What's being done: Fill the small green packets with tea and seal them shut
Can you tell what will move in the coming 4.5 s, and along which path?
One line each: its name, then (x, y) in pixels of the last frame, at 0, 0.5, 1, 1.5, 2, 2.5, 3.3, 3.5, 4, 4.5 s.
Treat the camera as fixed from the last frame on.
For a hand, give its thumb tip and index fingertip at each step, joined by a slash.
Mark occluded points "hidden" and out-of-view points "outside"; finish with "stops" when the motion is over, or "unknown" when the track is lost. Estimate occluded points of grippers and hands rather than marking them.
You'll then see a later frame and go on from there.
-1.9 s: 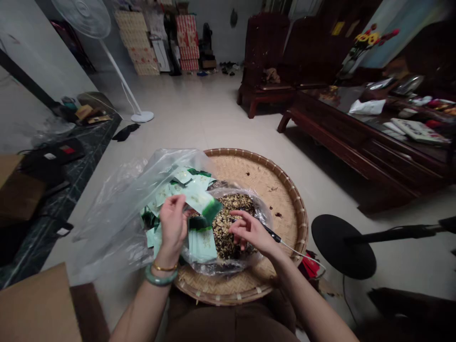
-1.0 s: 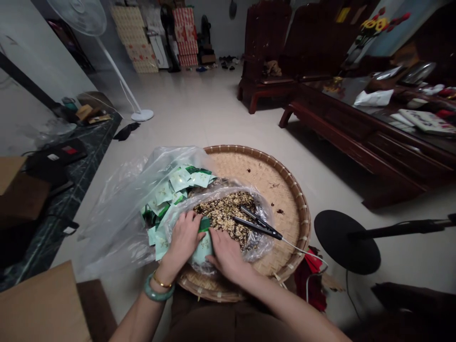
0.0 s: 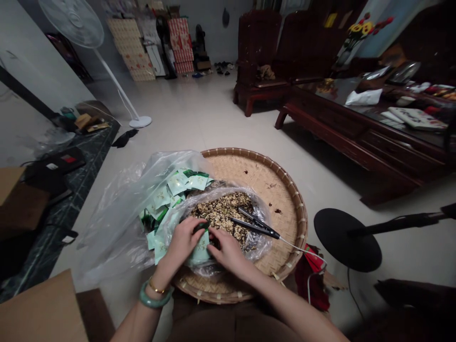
small green tea packet: (202, 243) (202, 239) (208, 224) (218, 234) (220, 234) (224, 230) (225, 220) (225, 223) (223, 221) (207, 214)
left hand: (202, 228)/(208, 222) (202, 224)/(205, 216) (202, 224)/(201, 225) (221, 233)/(215, 228) (221, 235)/(218, 230) (220, 231)/(221, 227) (221, 227)/(220, 208) (223, 228)/(228, 211) (221, 228)/(225, 211) (214, 219)/(205, 205)
right hand: (210, 246)/(207, 229) (210, 239)/(206, 230) (225, 219)/(226, 204) (230, 223)/(224, 211) (232, 220)/(230, 221) (228, 236)/(223, 231) (233, 213)/(223, 220) (226, 216)/(218, 224) (229, 214)/(221, 219) (236, 241)/(235, 218)

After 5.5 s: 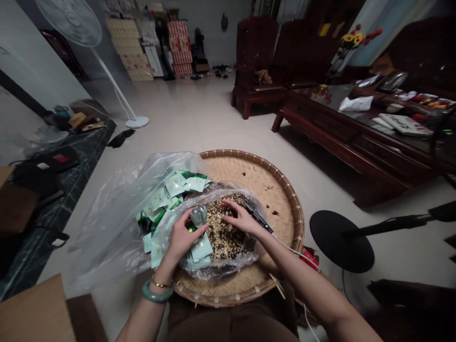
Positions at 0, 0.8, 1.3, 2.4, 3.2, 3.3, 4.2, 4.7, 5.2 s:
small green tea packet: (197, 219) (197, 223) (203, 226) (220, 224) (217, 228) (214, 226) (204, 223) (208, 223) (213, 224)
left hand: (207, 224)/(198, 209) (208, 228)/(197, 213) (212, 232)/(201, 216) (224, 228)/(219, 211) (221, 230)/(221, 216) (219, 229)/(215, 213) (212, 224)/(205, 209) (215, 226)/(208, 210) (219, 226)/(215, 209)
right hand: (224, 219)/(220, 202) (218, 242)/(213, 205) (218, 225)/(217, 217) (250, 193)/(229, 201) (225, 224)/(219, 223) (229, 219)/(225, 220) (231, 241)/(222, 215) (226, 225)/(222, 223) (220, 218)/(213, 210)

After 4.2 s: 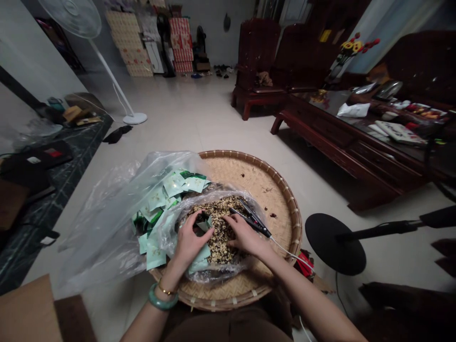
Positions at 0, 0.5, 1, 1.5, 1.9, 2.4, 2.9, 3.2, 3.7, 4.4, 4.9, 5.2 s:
small green tea packet: (202, 225) (206, 225) (212, 225) (212, 226) (213, 227) (212, 227) (214, 231) (214, 231) (216, 229) (218, 235) (219, 236) (223, 245)
left hand: (211, 226)/(204, 210) (213, 228)/(207, 211) (217, 228)/(214, 210) (216, 230)/(213, 211) (218, 230)/(213, 213) (217, 230)/(212, 211) (219, 233)/(214, 215) (220, 233)/(213, 213) (219, 234)/(220, 222) (217, 238)/(222, 230) (225, 242)/(227, 232) (227, 232)/(226, 238)
right hand: (229, 244)/(221, 216) (224, 227)/(220, 225) (219, 221)/(213, 212) (222, 219)/(214, 217) (216, 221)/(206, 210) (222, 220)/(216, 218) (225, 229)/(219, 228) (220, 229)/(212, 216) (227, 223)/(220, 222) (229, 242)/(221, 232) (225, 238)/(224, 238) (227, 229)/(229, 230)

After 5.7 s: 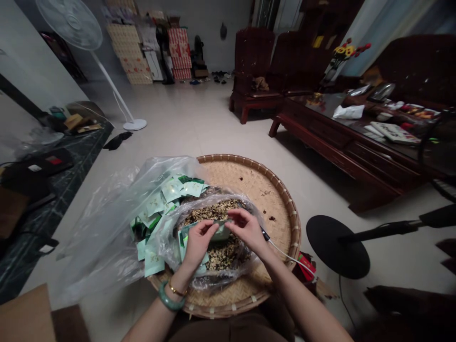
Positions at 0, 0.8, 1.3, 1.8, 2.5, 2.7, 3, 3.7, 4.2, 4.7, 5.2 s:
small green tea packet: (220, 230) (221, 233) (220, 236) (219, 239) (218, 238) (216, 236) (215, 238) (220, 243) (221, 240) (220, 243) (215, 235)
black handheld heat sealer: (261, 231) (261, 231) (261, 231) (261, 231) (261, 231) (249, 224) (249, 220) (242, 229) (247, 227) (242, 230) (251, 231)
left hand: (219, 226)/(218, 226) (221, 230)/(223, 231) (219, 229)/(219, 228) (216, 225)/(215, 224) (230, 234)/(228, 229) (228, 232)/(227, 227) (226, 234)/(225, 228) (233, 241)/(230, 240) (233, 243)/(229, 239) (232, 241)/(228, 238) (221, 222)/(222, 222)
right hand: (226, 224)/(226, 216) (227, 234)/(228, 236) (225, 234)/(227, 239) (223, 227)/(228, 228) (233, 216)/(232, 215) (242, 224)/(241, 208) (243, 221)/(241, 208) (234, 231)/(225, 221) (238, 224)/(230, 218) (232, 230)/(226, 220) (247, 234)/(244, 217)

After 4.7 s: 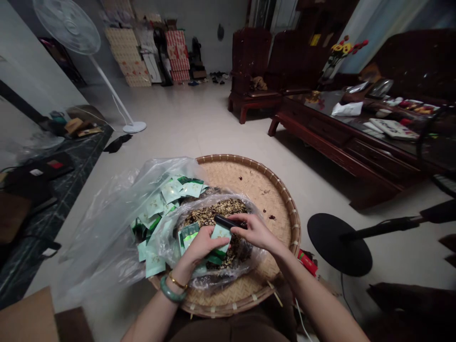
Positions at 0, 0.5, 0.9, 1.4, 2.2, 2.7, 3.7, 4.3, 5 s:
small green tea packet: (219, 243) (215, 235) (220, 246) (222, 245) (168, 203) stops
small green tea packet: (190, 237) (190, 237) (190, 237) (190, 237) (190, 237) (188, 255) (205, 244) (217, 245) (223, 243)
black handheld heat sealer: (240, 229) (251, 230) (256, 236) stops
left hand: (232, 240)/(227, 238) (220, 222)/(221, 222) (223, 225)/(222, 229) (216, 218)/(219, 231) (195, 219)/(195, 213) (187, 241)/(193, 227) (199, 233)/(200, 234) (210, 237)/(207, 237) (210, 238)/(206, 238)
right hand: (232, 230)/(225, 220) (246, 234)/(244, 216) (222, 227)/(223, 231) (225, 232)/(232, 232) (214, 220)/(213, 220) (198, 263)/(195, 239) (222, 228)/(222, 217) (227, 230)/(222, 218) (229, 231)/(227, 234)

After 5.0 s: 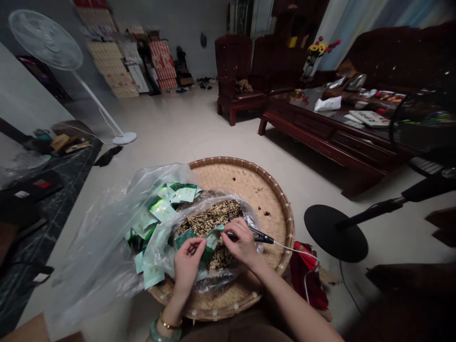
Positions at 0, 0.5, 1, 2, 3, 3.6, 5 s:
small green tea packet: (213, 241) (220, 243) (217, 238) (209, 241) (198, 237) (199, 239) (208, 234)
black handheld heat sealer: (256, 235) (256, 235) (256, 235) (244, 236) (240, 260) stops
left hand: (206, 241)/(203, 242) (209, 239)/(214, 236) (209, 245)/(204, 226) (211, 248)/(206, 237) (207, 244)/(202, 234) (208, 245)/(204, 235) (216, 239)/(211, 229)
right hand: (224, 232)/(222, 235) (219, 246)/(216, 245) (227, 237)/(222, 248) (245, 245)/(238, 228) (216, 231)/(214, 209) (198, 229)/(203, 211) (236, 201)/(232, 207)

